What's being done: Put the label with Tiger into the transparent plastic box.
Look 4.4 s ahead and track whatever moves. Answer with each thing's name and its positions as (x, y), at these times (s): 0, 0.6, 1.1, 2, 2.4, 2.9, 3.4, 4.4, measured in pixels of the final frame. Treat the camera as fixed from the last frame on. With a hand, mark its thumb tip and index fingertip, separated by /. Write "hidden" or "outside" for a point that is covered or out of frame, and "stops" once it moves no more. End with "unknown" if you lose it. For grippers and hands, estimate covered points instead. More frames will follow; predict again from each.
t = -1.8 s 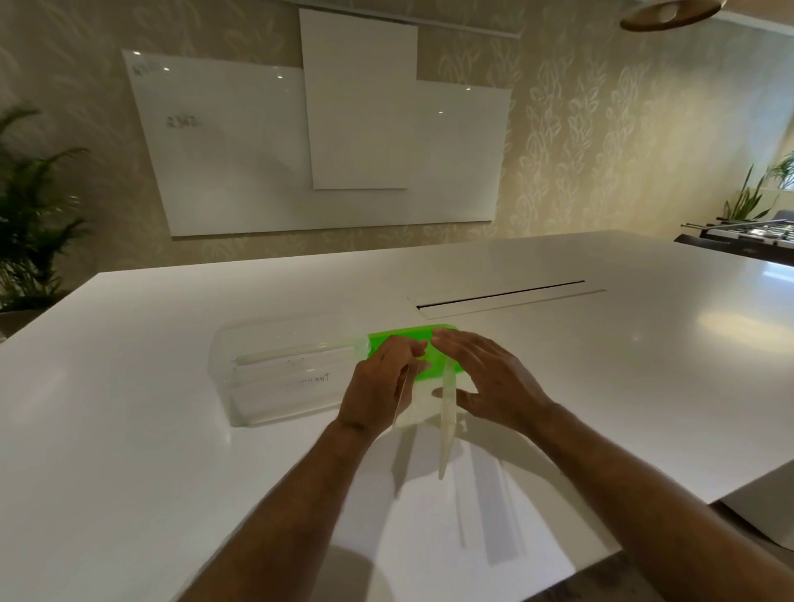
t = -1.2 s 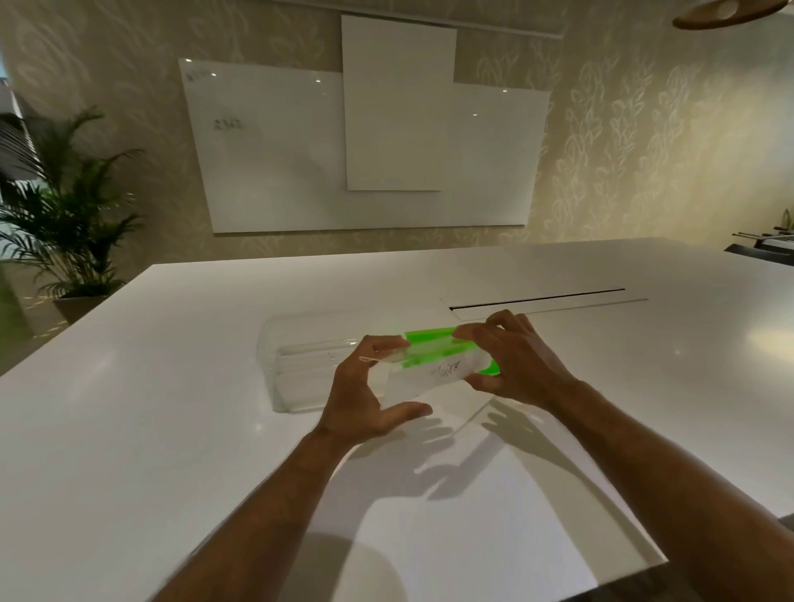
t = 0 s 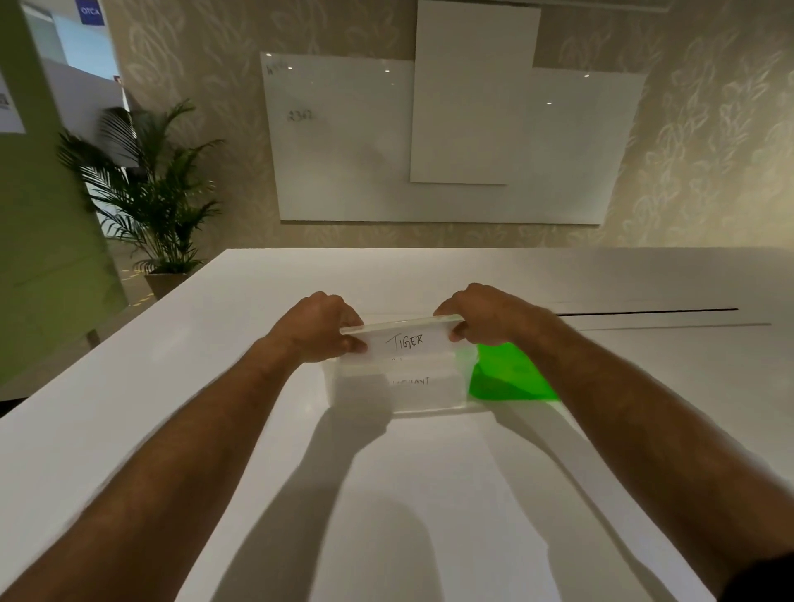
clear label holder marked TIGER: (403, 339) (398, 364) (397, 378) (400, 384) (400, 384) (400, 384) (402, 420) (398, 473)
transparent plastic box: (399, 372) (399, 372) (399, 372) (399, 372) (401, 368) (401, 371) (400, 406) (394, 447)
left hand: (361, 345)/(364, 327) (354, 359)/(356, 349) (351, 367)/(354, 364) (360, 324)/(347, 306) (326, 328)/(341, 336) (321, 329)/(333, 335) (302, 357)/(317, 360) (331, 373)/(299, 347)
right hand: (457, 334)/(437, 319) (451, 355)/(437, 344) (447, 362)/(435, 360) (453, 310)/(464, 305) (473, 322)/(455, 340) (475, 330)/(462, 343) (487, 354)/(465, 359) (531, 381)/(517, 370)

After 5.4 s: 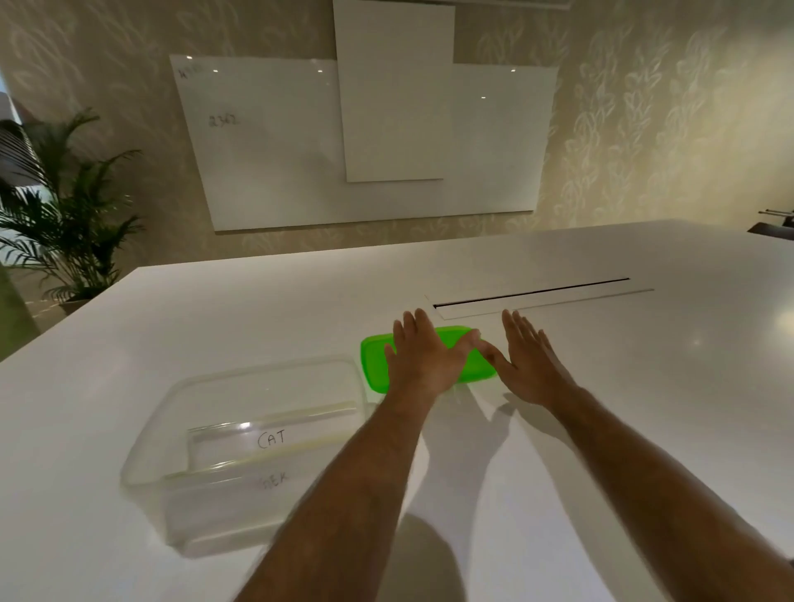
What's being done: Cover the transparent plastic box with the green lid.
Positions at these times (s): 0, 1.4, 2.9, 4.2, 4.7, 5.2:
green plastic lid: (428, 356) (471, 309) (277, 341) (269, 360) (264, 373) (273, 399)
left hand: (475, 330)/(414, 308) (422, 260)/(376, 289) (199, 327)/(200, 337) (163, 323)/(181, 334) (161, 329)/(176, 334) (188, 355)/(192, 352)
right hand: (483, 346)/(508, 315) (516, 304)/(523, 298) (336, 312)/(344, 311) (341, 322)/(341, 315) (339, 336)/(335, 319) (335, 364)/(337, 342)

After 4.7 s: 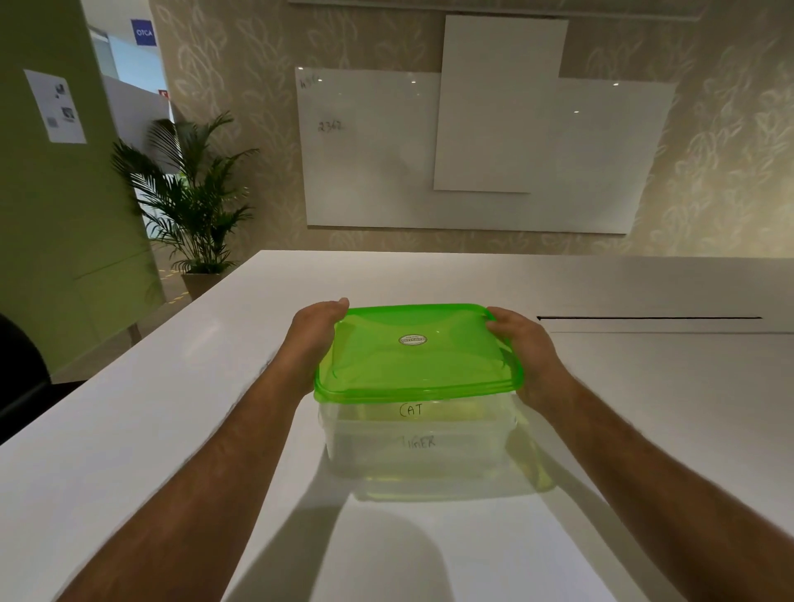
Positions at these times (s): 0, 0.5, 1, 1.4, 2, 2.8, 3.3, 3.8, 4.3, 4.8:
green plastic lid: (416, 351) (418, 375) (416, 383) stops
left hand: (346, 301)/(349, 307) (357, 326)/(354, 324) (356, 342)/(355, 336) (356, 339)/(361, 339) (363, 332)/(355, 348) (365, 331)/(351, 361) (365, 344)/(365, 364) (365, 337)/(361, 363) (354, 378)/(326, 413) (350, 412)/(324, 442)
right hand: (485, 329)/(478, 314) (477, 353)/(478, 334) (471, 360)/(479, 348) (473, 348)/(473, 363) (472, 338)/(467, 358) (470, 341)/(470, 360) stops

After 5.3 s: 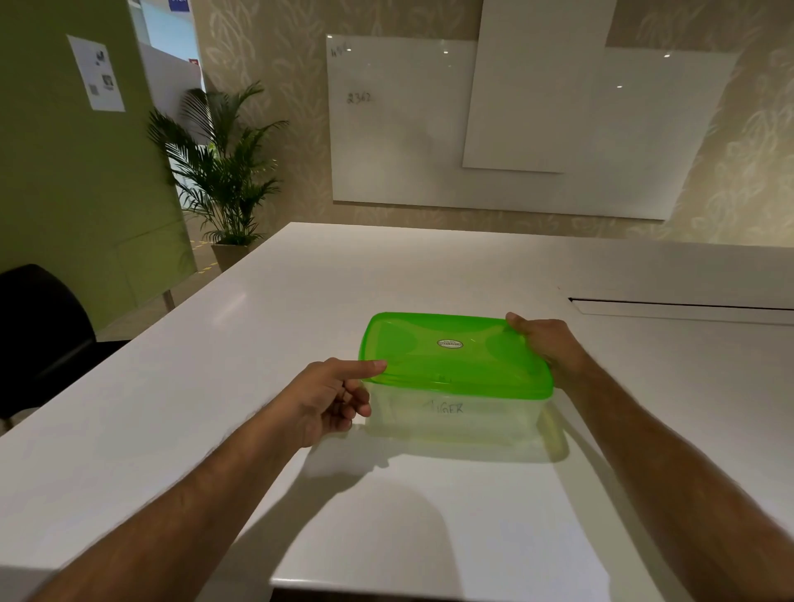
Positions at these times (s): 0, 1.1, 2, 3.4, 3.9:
left hand: (388, 372)/(359, 398) (386, 382)/(380, 363) (422, 355)/(418, 331) (437, 350)/(426, 319) (437, 347)/(426, 316)
right hand: (506, 315)/(506, 335) (508, 316)/(507, 334) (474, 325)/(492, 298) (447, 352)/(460, 323) (447, 349)/(462, 320)

